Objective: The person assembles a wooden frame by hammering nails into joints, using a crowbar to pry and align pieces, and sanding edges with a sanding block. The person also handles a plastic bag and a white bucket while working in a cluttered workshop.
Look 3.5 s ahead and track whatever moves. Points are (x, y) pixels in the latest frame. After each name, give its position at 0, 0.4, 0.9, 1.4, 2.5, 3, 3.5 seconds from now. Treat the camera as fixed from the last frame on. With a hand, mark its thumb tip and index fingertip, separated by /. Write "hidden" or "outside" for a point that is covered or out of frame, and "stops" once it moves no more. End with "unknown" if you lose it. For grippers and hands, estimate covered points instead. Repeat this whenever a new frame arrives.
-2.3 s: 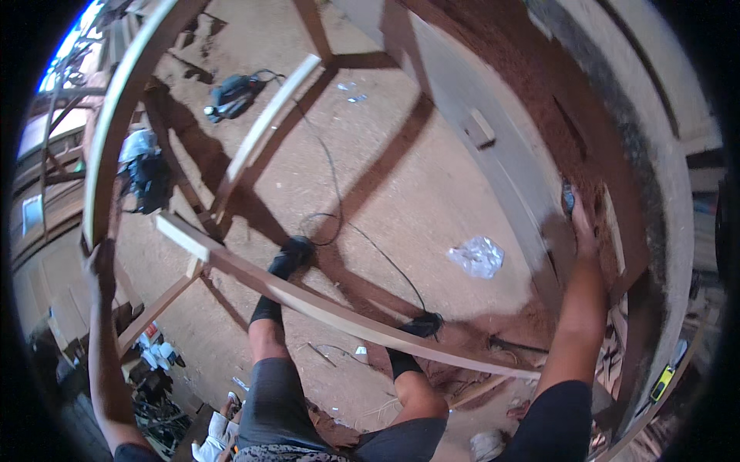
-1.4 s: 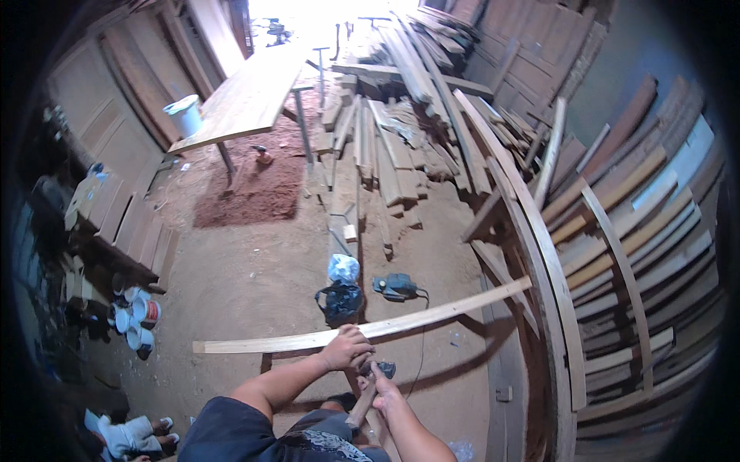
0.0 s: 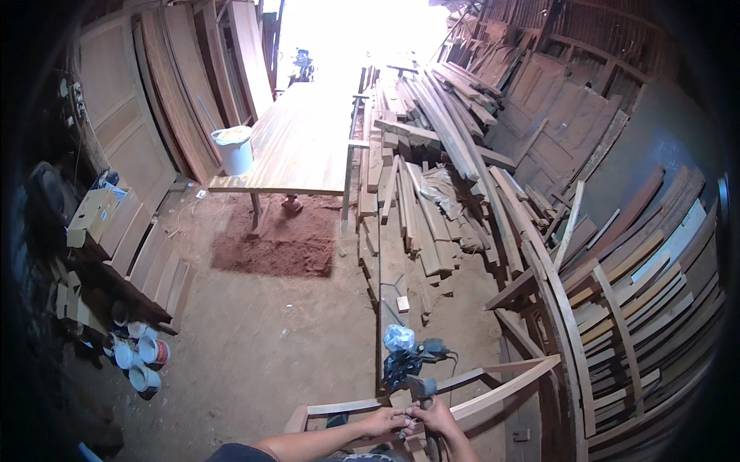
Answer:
hatchet with wooden handle: (428, 404) (377, 393) (361, 397) (362, 391) (295, 397) (299, 393) (303, 398)
long steel nail: hidden (353, 405) (309, 417) (271, 424) (282, 429) (282, 423) (281, 419)
left hand: (407, 421)/(416, 416) (348, 406)/(352, 405) (338, 424)/(336, 416) (277, 424)/(279, 424) (289, 427)/(288, 425) (289, 424)/(289, 424) (286, 418)/(288, 419)
right hand: (411, 409)/(418, 405) (360, 405)/(372, 393) (350, 406)/(355, 397) (356, 397)/(367, 402) (295, 398)/(301, 393) (297, 395)/(303, 390) (301, 395)/(306, 391)

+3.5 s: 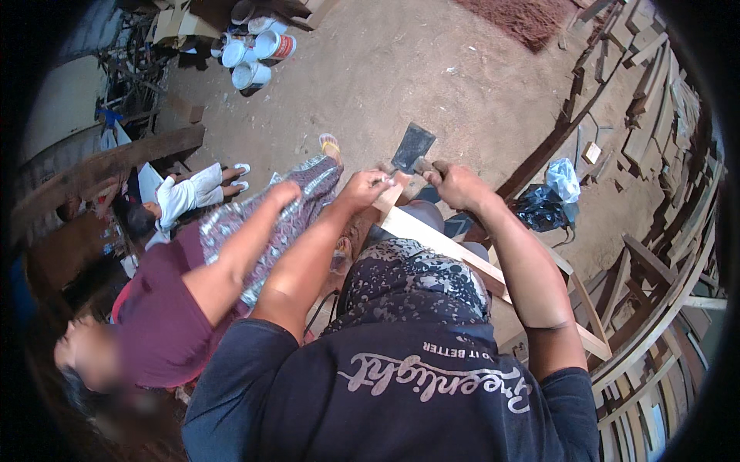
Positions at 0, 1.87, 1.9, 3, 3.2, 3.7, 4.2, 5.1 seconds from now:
hatchet with wooden handle: (431, 171) (479, 216) (491, 226) (518, 209) (508, 213) (685, 99) (701, 185) (522, 234)
rectangular wooden frame: (486, 260) (506, 245) (510, 244) (520, 214) (522, 238) (529, 237) (529, 236) (518, 247)
long steel nail: (385, 177) (400, 160) (400, 156) (415, 136) (404, 142) stops
left hand: (392, 179)/(393, 180) (397, 159)/(400, 165) (394, 154)/(397, 159) (414, 136)/(402, 130) (407, 142)/(400, 144) (407, 140)/(401, 142) (401, 137)/(395, 142) (392, 138)/(383, 149)
right hand: (432, 168)/(440, 163) (460, 241)/(481, 222) (466, 244)/(487, 225) (499, 223)/(514, 214) (492, 224)/(510, 215) (679, 85)/(670, 104) (692, 177)/(684, 178) (509, 237)/(521, 235)

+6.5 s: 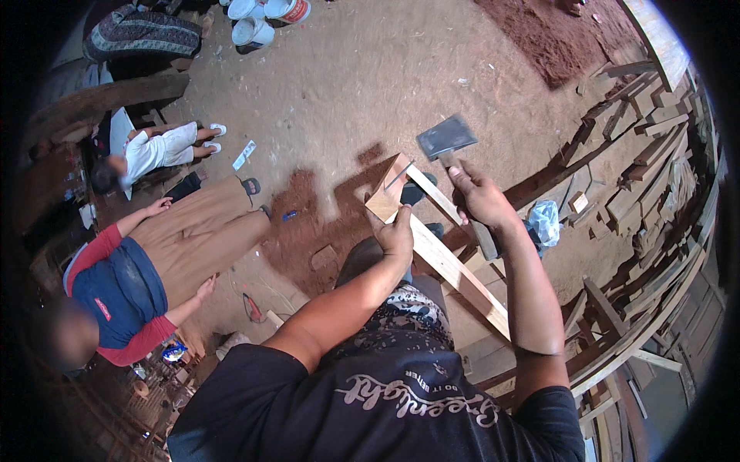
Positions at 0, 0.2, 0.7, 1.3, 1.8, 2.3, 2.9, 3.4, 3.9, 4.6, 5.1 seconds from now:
hatchet with wooden handle: (457, 173) (452, 172) (459, 160) (498, 140) (463, 165) (480, 152) (463, 156) (487, 152) (498, 259) (523, 369) (455, 408)
rectangular wooden frame: (474, 275) (476, 276) (476, 270) (473, 268) (478, 273) (477, 270) (476, 266) (476, 265) (483, 268) (526, 332) (531, 306)
left hand: (406, 205)/(380, 193) (406, 205)/(380, 190) (407, 206)/(377, 191) (411, 203)/(384, 189) (414, 201)/(383, 186) (410, 205)/(381, 190) (411, 203)/(383, 190) (413, 200)/(385, 186) (416, 198)/(387, 187) (490, 287)/(490, 288) (483, 250)/(495, 239)
right hand: (453, 168)/(456, 168) (454, 165)/(460, 160) (457, 166)/(461, 162) (497, 141)/(495, 154) (473, 160)/(470, 164) (471, 154)/(475, 156) (458, 160)/(457, 171) (480, 156)/(478, 165) (475, 271)/(483, 262) (473, 307)/(491, 302) (435, 352)/(437, 354)

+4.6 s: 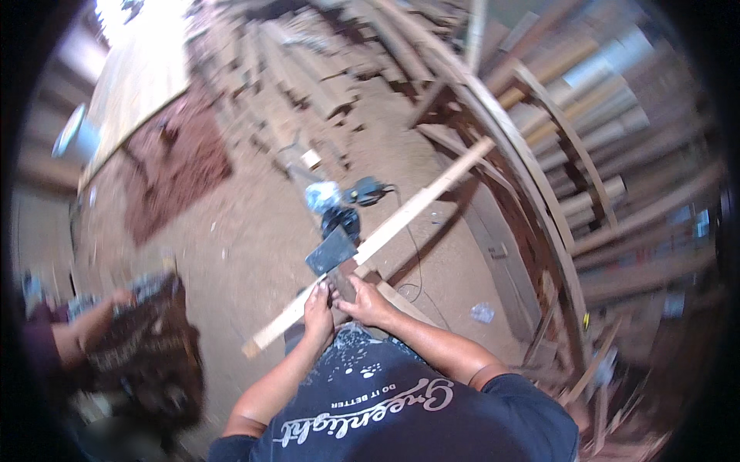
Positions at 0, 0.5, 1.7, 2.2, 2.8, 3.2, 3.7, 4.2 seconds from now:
hatchet with wooden handle: (340, 280) (428, 310) (569, 283) (570, 285) (572, 302) stops
rectangular wooden frame: (382, 237) (385, 221) (418, 228) (411, 243) (417, 245) (429, 235) (429, 232) (437, 217)
left hand: (325, 285)/(335, 279) (318, 276)/(308, 266) (324, 294)/(313, 279) (333, 301)/(322, 288) (345, 299)/(335, 289) (356, 304)/(352, 279) (373, 301)/(370, 274) (377, 300)/(370, 275)
right hand: (339, 301)/(346, 278) (412, 321)/(423, 315) (561, 279)/(568, 287) (565, 275)/(565, 283) (566, 300)/(573, 300) (442, 275)/(447, 269) (420, 219)/(431, 214) (422, 222)/(426, 220)

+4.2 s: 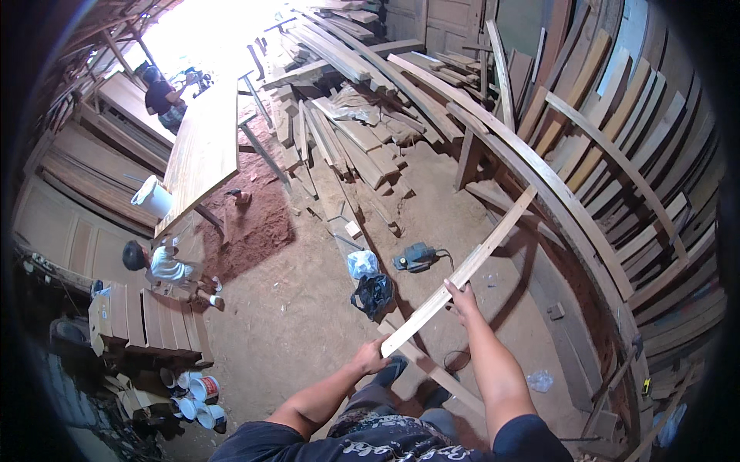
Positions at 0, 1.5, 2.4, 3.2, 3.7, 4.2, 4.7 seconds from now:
rectangular wooden frame: (460, 280) (414, 296) stops
black steel crowbar: (578, 439) (578, 439) (578, 439) (570, 439) (595, 440) outside outside
left hand: (390, 361)/(389, 336) outside/(458, 451) outside outside outside outside outside
right hand: (446, 285)/(457, 283) outside outside (572, 434)/(569, 434) (606, 437)/(600, 442) outside outside

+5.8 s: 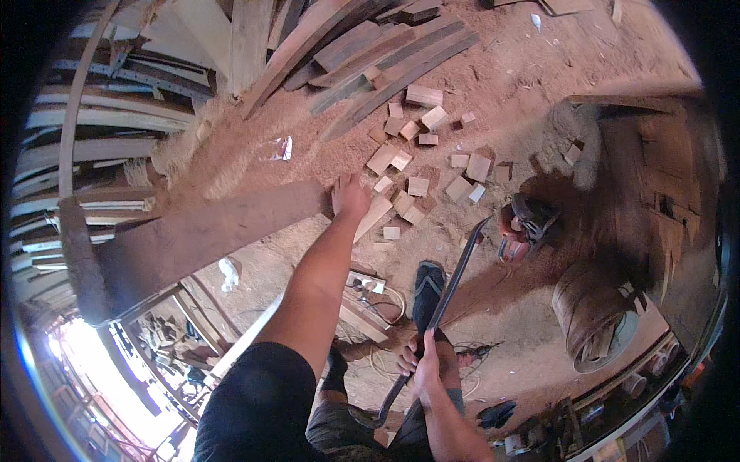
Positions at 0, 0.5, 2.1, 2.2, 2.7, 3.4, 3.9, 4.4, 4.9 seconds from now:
black steel crowbar: (435, 326) (436, 328) outside outside (155, 438) (167, 444) (174, 441) (177, 436) (199, 446)
small wooden block: (354, 185) (364, 174) (294, 416) (293, 420) (290, 435) (289, 440) (280, 437) outside (228, 442)
left hand: (366, 186)/(353, 172) (377, 197)/(350, 185) (297, 421)/(296, 423) (297, 424)/(297, 426) (290, 437)/(292, 438) (287, 442)/(292, 444) (279, 440)/(287, 443) outside (226, 441)/(229, 445)
right hand: (432, 331)/(415, 351) (442, 329)/(426, 351) outside outside (151, 435)/(162, 433) (164, 438)/(174, 440) (173, 438)/(179, 440) (171, 436)/(175, 437) (194, 447)/(198, 447)

